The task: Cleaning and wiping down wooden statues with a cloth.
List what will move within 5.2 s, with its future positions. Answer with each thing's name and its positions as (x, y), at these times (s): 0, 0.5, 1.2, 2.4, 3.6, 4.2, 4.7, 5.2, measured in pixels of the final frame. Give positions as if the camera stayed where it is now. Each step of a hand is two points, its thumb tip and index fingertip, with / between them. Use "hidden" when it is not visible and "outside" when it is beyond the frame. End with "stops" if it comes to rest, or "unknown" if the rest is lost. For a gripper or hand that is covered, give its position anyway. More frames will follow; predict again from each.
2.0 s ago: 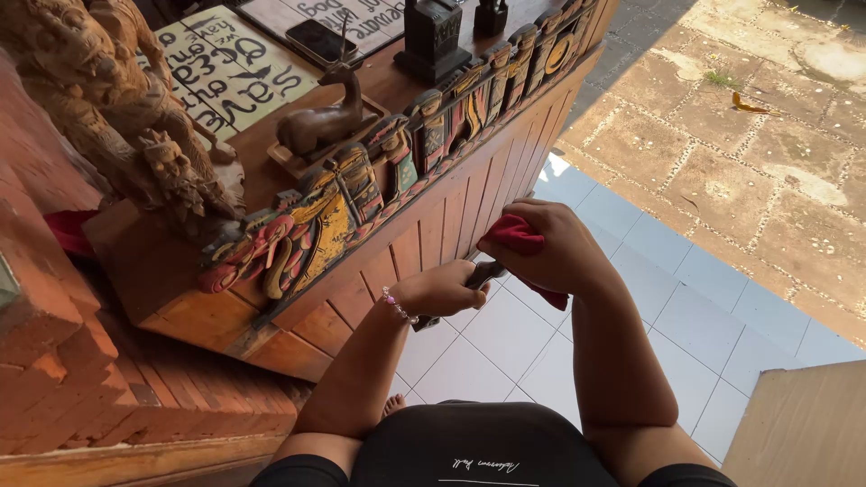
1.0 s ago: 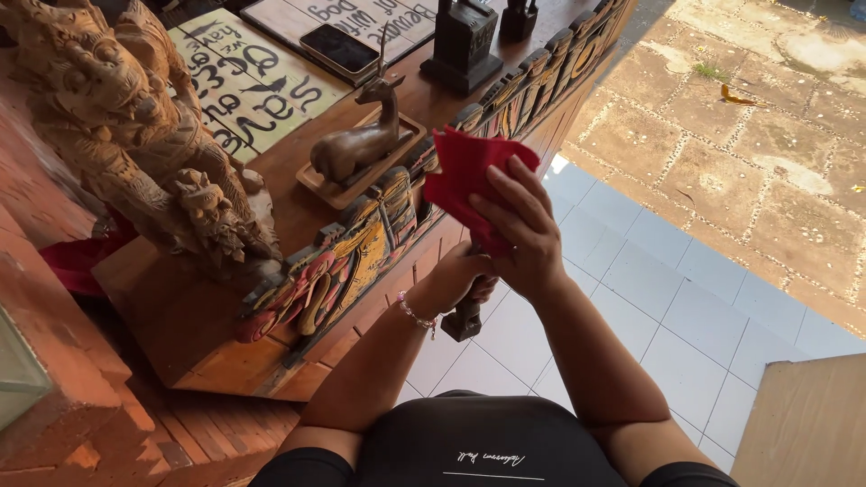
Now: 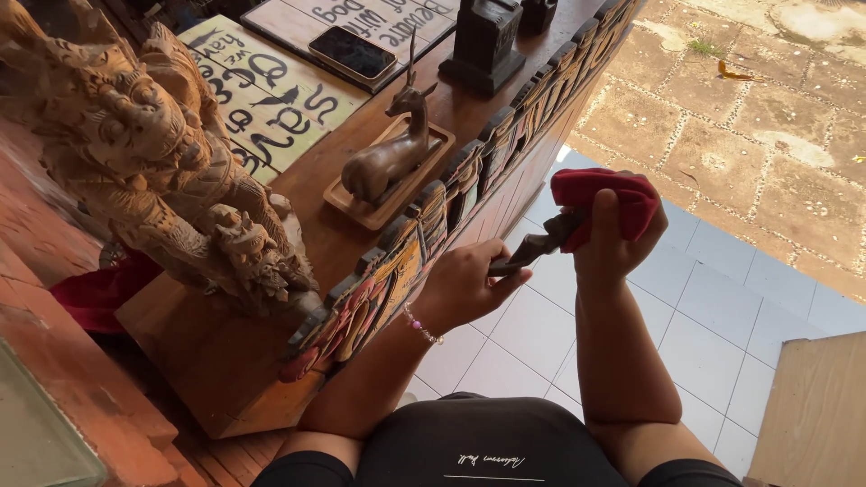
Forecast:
red cloth: (609, 196) (528, 211) (602, 132) (573, 161) (569, 191) (584, 188) (558, 158) (593, 147)
small dark wooden statue with ridged head: (525, 254) (502, 202) (588, 137) (597, 119) (542, 161) (544, 193) (577, 194) (575, 165)
left hand: (528, 275)/(502, 271) (474, 226)/(510, 198) (560, 198)/(558, 190) (587, 176)/(589, 186) (587, 132)/(575, 132) (596, 187)/(577, 181) (626, 190)/(615, 175) (613, 148)/(600, 139)
right hand: (598, 193)/(605, 183) (597, 238)/(540, 172) (633, 115)/(596, 103) (574, 153)/(572, 136) (556, 221)/(542, 177) (567, 222)/(558, 193) (582, 149)/(573, 167) (587, 143)/(572, 146)

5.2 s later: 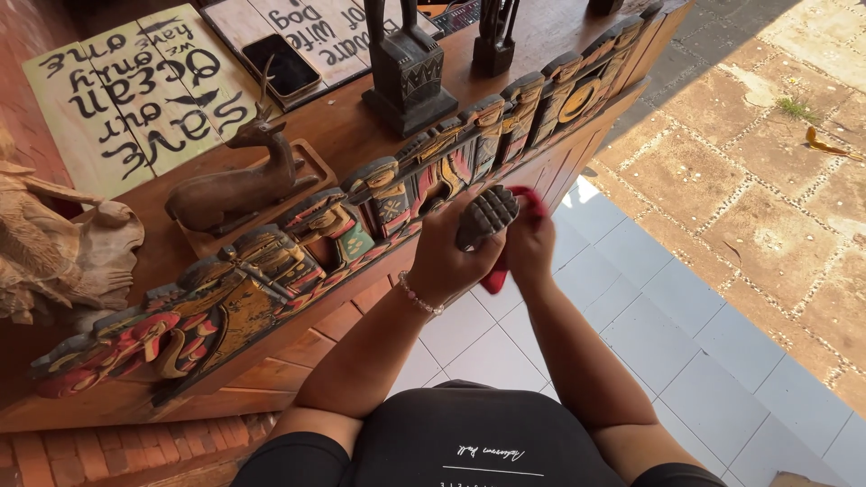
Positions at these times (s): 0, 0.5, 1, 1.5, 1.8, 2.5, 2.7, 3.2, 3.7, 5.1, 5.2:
red cloth: (525, 210) (488, 196) (507, 235) (509, 216) (539, 229) (556, 170) (481, 181) (453, 237) (485, 241) (498, 202) (499, 207)
small dark wooden statue with ridged head: (483, 227) (481, 250) (479, 273) (478, 267) (478, 272) (468, 261) (457, 271) (446, 215) (487, 261) (520, 188) (512, 184)
left hand: (503, 224)/(492, 210) (508, 253)/(506, 226) (491, 275)/(486, 264) (498, 296)/(483, 262) (484, 300)/(483, 278) (401, 255)/(478, 223) (403, 249)/(467, 202) (409, 258)/(445, 199) (485, 261)/(496, 257) (465, 259)/(487, 193) (443, 247)/(461, 191)
right hand: (517, 204)/(507, 202) (462, 230)/(468, 195) (483, 240)/(508, 216) (489, 228)/(497, 220) (534, 189)/(524, 185) (540, 182)/(546, 139) (469, 243)/(465, 197) (446, 273)/(465, 203) (524, 256)/(488, 203) (502, 226)/(507, 196) (498, 220)/(508, 188)

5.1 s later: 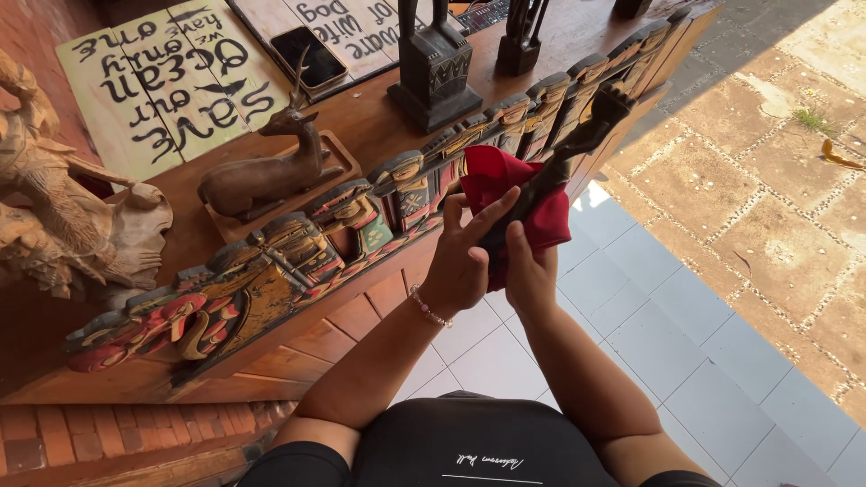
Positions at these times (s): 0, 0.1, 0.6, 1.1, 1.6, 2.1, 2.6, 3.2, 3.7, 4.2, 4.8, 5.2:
red cloth: (517, 200) (518, 206) (499, 231) (521, 218) (600, 177) (573, 64) outside outside outside outside outside (570, 40)
small dark wooden statue with ridged head: (541, 187) (533, 183) (463, 217) (478, 207) (514, 160) (552, 130) (572, 28) outside outside outside outside outside
left hand: (485, 255)/(508, 190) (462, 242)/(481, 187) (476, 185)/(476, 181) (494, 180)/(494, 168) (535, 164)/(520, 161) (569, 150)/(563, 141) (594, 50)/(566, 39) outside outside outside outside (561, 43)/(530, 25)
right hand: (520, 224)/(526, 195) (517, 219)/(528, 187) (473, 248)/(481, 214) (509, 227)/(505, 213) (587, 185)/(595, 165) (568, 82)/(581, 50) outside outside outside outside outside outside

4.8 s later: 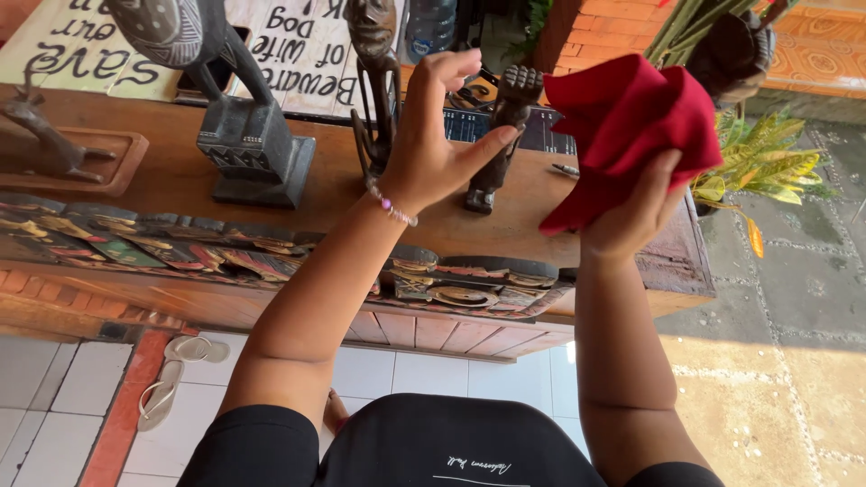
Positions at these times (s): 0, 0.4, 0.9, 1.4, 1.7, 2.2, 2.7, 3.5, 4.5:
red cloth: (629, 133) (426, 227) (6, 377) outside outside outside outside outside outside
left hand: (513, 131)/(475, 55) (401, 224)/(378, 182) outside outside outside outside outside unknown
right hand: (673, 156)/(677, 105) (511, 183)/(436, 141) (55, 425)/(0, 350) outside outside outside outside outside outside

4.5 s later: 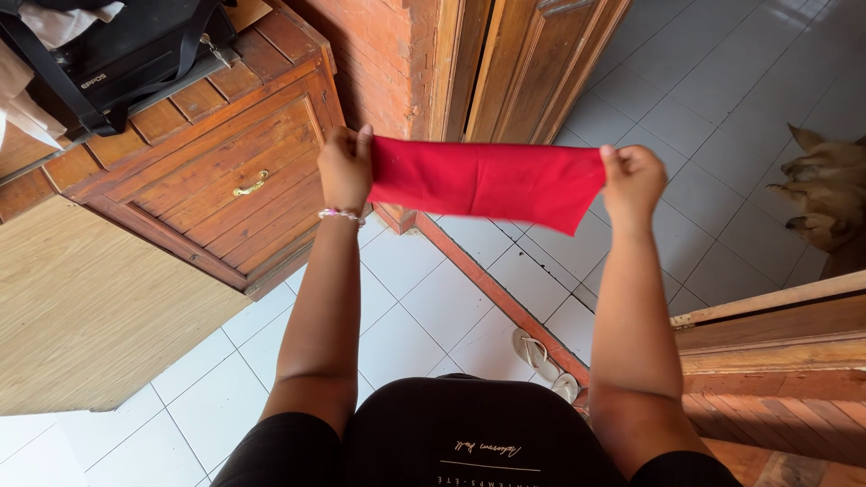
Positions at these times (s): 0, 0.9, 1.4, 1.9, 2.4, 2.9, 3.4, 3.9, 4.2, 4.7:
red cloth: (487, 183) (488, 202) (487, 209) (491, 197) (472, 205) (493, 224) (475, 203) (447, 201) (408, 196) (294, 194)
left hand: (371, 127)/(358, 145) (508, 173)/(502, 160) (489, 167)/(488, 163) (455, 186)/(481, 171) (425, 174)/(424, 169) (461, 215)/(457, 184) (441, 205)/(443, 187) (379, 206)/(393, 203) (342, 216)/(356, 206) (261, 181)/(270, 161)
right hand: (604, 147)/(608, 161) (512, 158)/(501, 166) (524, 176)/(521, 172) (521, 187)/(518, 182) (535, 189)/(537, 194) (527, 167)/(543, 153) (514, 191)/(502, 175) (495, 180)/(506, 182) (463, 160)/(454, 168) (321, 207)/(300, 209)

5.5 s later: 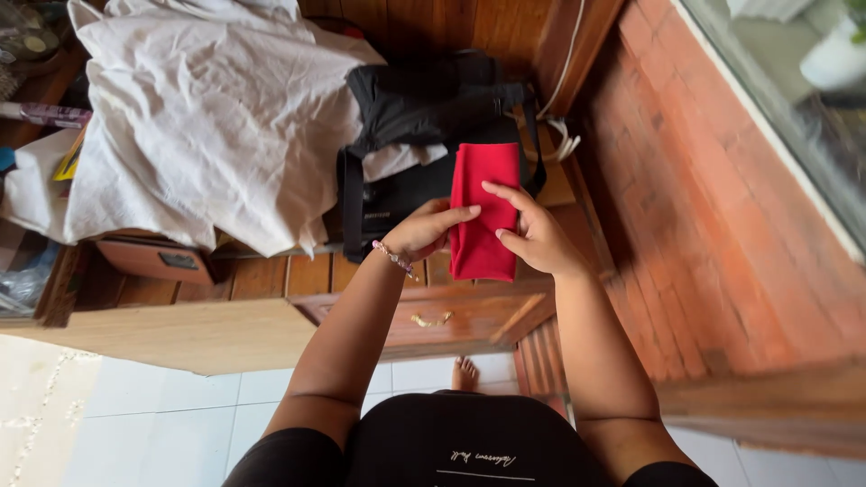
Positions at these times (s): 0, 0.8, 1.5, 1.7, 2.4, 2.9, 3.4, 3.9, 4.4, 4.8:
red cloth: (484, 212) (469, 130) outside outside outside outside outside (214, 114) (77, 349) outside
slender openwork wooden statue with square base: hidden outside outside outside outside outside (323, 77) (215, 213) (163, 411) outside
left hand: (471, 204)/(482, 213) (443, 119)/(448, 123) outside outside outside outside (341, 104)/(332, 61) (244, 245)/(224, 221) (205, 427)/(186, 410) outside
right hand: (498, 233)/(486, 184) (512, 84)/(484, 60) outside outside outside outside outside (242, 119)/(213, 110) (127, 343)/(75, 351) outside

